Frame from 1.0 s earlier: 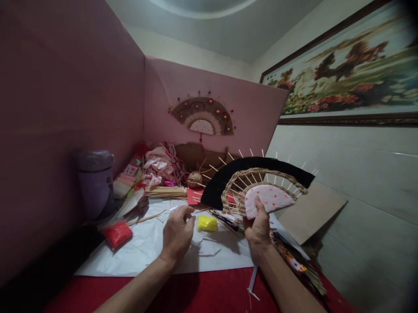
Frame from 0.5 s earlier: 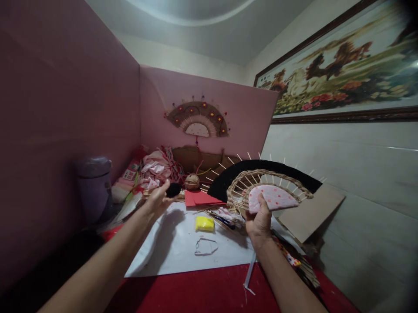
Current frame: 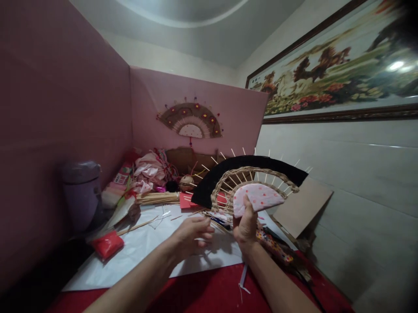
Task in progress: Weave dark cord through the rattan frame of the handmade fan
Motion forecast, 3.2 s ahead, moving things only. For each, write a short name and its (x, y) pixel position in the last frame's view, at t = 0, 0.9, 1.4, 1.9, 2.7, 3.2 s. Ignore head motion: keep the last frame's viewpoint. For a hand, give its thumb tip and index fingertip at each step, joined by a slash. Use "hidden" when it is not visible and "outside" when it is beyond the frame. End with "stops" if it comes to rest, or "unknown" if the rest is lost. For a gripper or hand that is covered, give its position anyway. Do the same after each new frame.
handmade rattan fan with black band: (251, 180) (200, 178) (181, 193) (177, 196) (169, 190) (167, 188)
left hand: (211, 217)/(211, 222) (185, 199)/(187, 198) (165, 200)/(170, 194) (160, 207)/(164, 200) (156, 204)/(158, 197) (162, 207)/(159, 199)

